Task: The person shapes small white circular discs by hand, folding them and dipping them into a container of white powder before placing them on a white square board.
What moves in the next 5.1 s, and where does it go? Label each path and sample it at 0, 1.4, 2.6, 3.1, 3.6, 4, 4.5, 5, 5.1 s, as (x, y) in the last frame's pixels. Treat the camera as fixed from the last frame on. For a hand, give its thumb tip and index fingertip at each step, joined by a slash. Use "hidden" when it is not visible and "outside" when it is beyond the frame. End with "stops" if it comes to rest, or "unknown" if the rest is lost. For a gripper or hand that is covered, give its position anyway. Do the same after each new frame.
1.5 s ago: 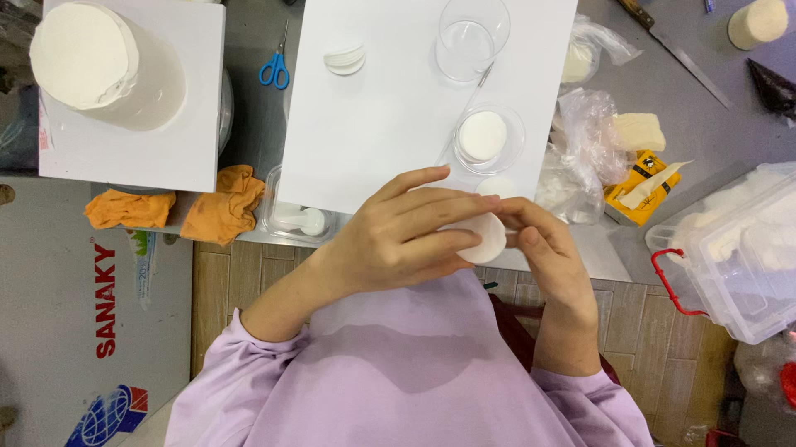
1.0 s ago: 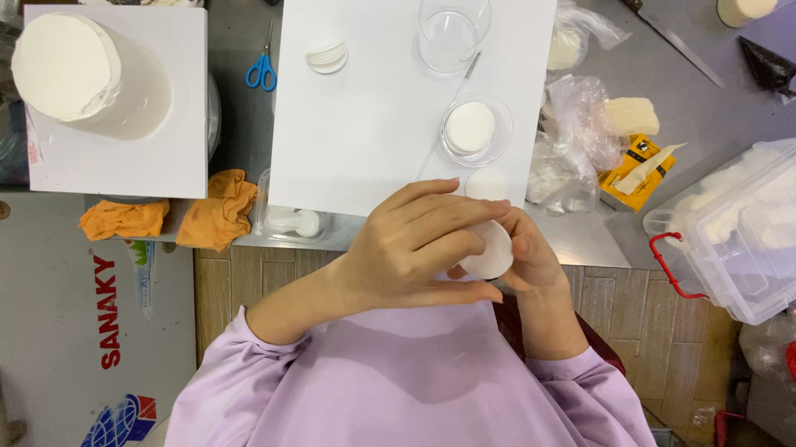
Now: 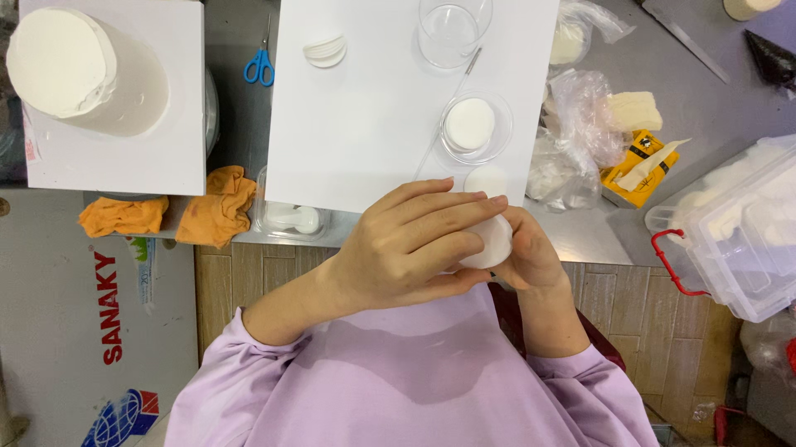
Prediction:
white round disc: (490, 242) (496, 253) (500, 259) (502, 250) (500, 257) (499, 258) stops
left hand: (492, 271)/(466, 251) (488, 253)/(523, 238) (486, 233)/(506, 229) (504, 277)/(507, 220) (496, 270)/(501, 240) (487, 269)/(486, 252) (483, 270)/(496, 229) (471, 286)/(479, 254) (472, 292)/(480, 253)
right hand: (532, 234)/(473, 224) (546, 248)/(465, 189) (534, 261)/(466, 219) (536, 257)/(472, 223) (532, 260)/(473, 219) (544, 260)/(457, 202) (512, 231)/(470, 217) (529, 270)/(468, 228) (527, 274)/(470, 226)

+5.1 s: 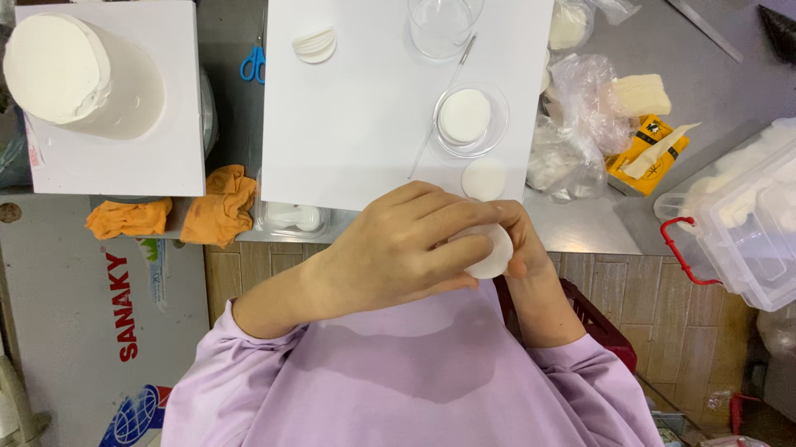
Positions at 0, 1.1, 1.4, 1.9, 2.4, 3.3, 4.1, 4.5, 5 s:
left hand: (469, 289)/(474, 250) (487, 266)/(470, 251) (482, 267)/(470, 251) (480, 252)/(473, 237) (469, 253)/(464, 247) (481, 252)/(477, 237) (482, 281)/(475, 252) (482, 274)/(477, 253) (482, 262)/(476, 248)
right hand: (528, 269)/(469, 221) (530, 255)/(476, 227) (528, 275)/(479, 229) (467, 270)/(464, 218) (458, 271)/(465, 229) (469, 265)/(470, 217) (534, 273)/(480, 226) (532, 270)/(482, 226) (535, 254)/(487, 234)

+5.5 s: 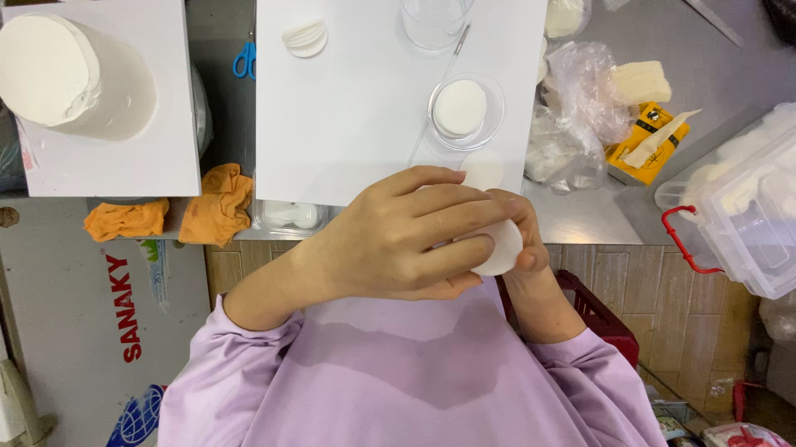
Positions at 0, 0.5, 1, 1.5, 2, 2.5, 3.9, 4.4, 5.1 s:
white round disc: (501, 247) (500, 250) (501, 248) (476, 189) (480, 176) (480, 168) (418, 182) (420, 178) (442, 179)
left hand: (484, 263)/(473, 245) (477, 255)/(469, 248) (478, 249)/(472, 247) (469, 213)/(460, 173) (454, 182)/(453, 165) (451, 171)/(453, 159) (402, 181)/(399, 187) (396, 168)/(376, 177) (407, 175)/(406, 168)
right hand: (529, 262)/(479, 226) (531, 262)/(474, 218) (524, 262)/(474, 225) (478, 207)/(478, 173) (473, 189)/(472, 175) (470, 179)/(471, 169) (420, 182)/(428, 180) (428, 180)/(437, 175) (448, 180)/(450, 171)

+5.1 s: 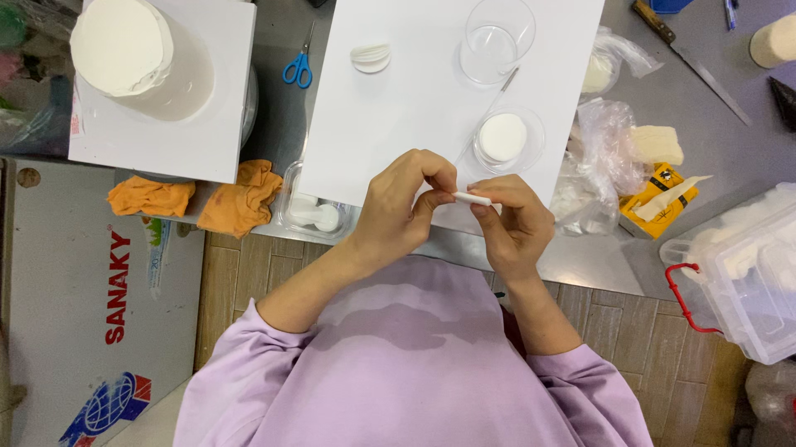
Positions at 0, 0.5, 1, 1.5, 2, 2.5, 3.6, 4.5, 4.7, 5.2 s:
white round disc: (471, 197) (475, 194) (477, 195) (476, 194) (467, 194) (458, 198) (453, 200) (445, 182) (399, 118) (374, 73)
left hand: (440, 189)/(443, 182) (448, 185)/(449, 182) (450, 177)/(447, 182) (455, 185)/(451, 187) (456, 185)/(446, 181) (456, 192)/(435, 187) (436, 192)/(443, 185) (441, 197)/(443, 180) (385, 127)/(388, 116) (416, 166)/(422, 152)
right hand: (475, 200)/(479, 192) (474, 197)/(479, 189) (472, 194)/(479, 189) (473, 191)/(479, 186) (463, 191)/(467, 187) (458, 198)/(464, 192) (465, 201)/(469, 195) (459, 199)/(473, 173) (466, 203)/(478, 177) (498, 225)/(531, 180)

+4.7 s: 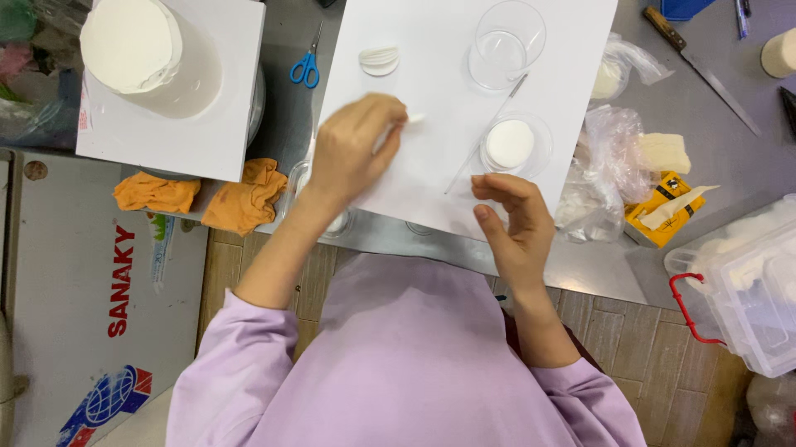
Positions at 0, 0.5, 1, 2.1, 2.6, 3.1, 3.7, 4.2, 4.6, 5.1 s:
white round disc: (412, 119) (386, 72) stops
white round disc: hidden (516, 204) (506, 213) (511, 250) (518, 254) (517, 255) (519, 260) (506, 258) (521, 255) (525, 236)
left hand: (395, 127)/(399, 117) (425, 167)/(432, 153) (461, 232)/(464, 213) (507, 272)/(494, 243) (511, 300)/(495, 250) (512, 288)/(499, 254) (503, 293)/(497, 261) (484, 285)/(493, 257) (493, 163)/(502, 143) (496, 166)/(489, 148)
right hand: (475, 206)/(488, 180) (505, 229)/(540, 185) (508, 215)/(528, 199) (543, 258)/(496, 215) (551, 266)/(498, 216) (549, 264)/(500, 220) (546, 265)/(508, 231) (536, 273)/(499, 241) (552, 273)/(527, 245) (545, 255)/(527, 227)

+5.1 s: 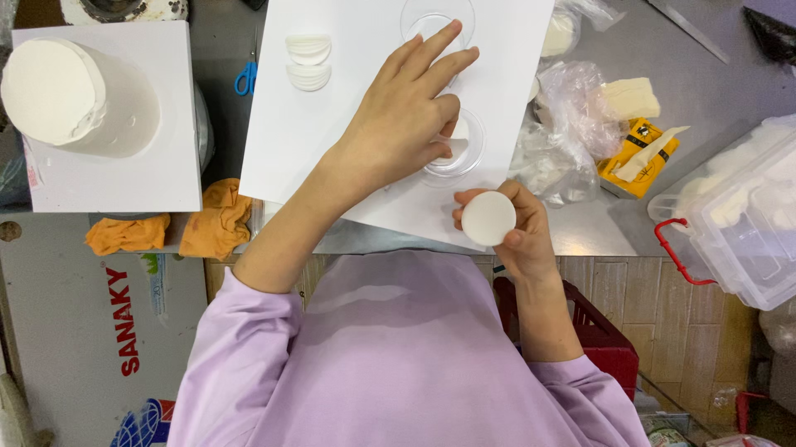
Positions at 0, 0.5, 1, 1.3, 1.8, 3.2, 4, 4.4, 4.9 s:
white round disc: (489, 217) (474, 199) (458, 215) (476, 223) (486, 231) (466, 207) (477, 191) (453, 216) (443, 232)
white round disc: (456, 129) (475, 194) (459, 213) (476, 221) (486, 230) (465, 205) (475, 190) (451, 214) (442, 232)
left hand: (446, 151)/(434, 135) (473, 208)/(464, 184) (466, 264)/(458, 202) (459, 256)/(460, 224) (474, 255)/(469, 232) (457, 237)/(438, 213) (433, 187)/(427, 197) (435, 254)/(457, 195) (455, 255)/(480, 191)
right hand: (509, 235)/(491, 207) (488, 215)/(488, 193) (467, 226)/(469, 204) (500, 233)/(470, 198) (510, 239)/(476, 197) (493, 234)/(481, 195) (465, 201)/(468, 192) (466, 205)/(465, 193) (454, 218)/(456, 208)

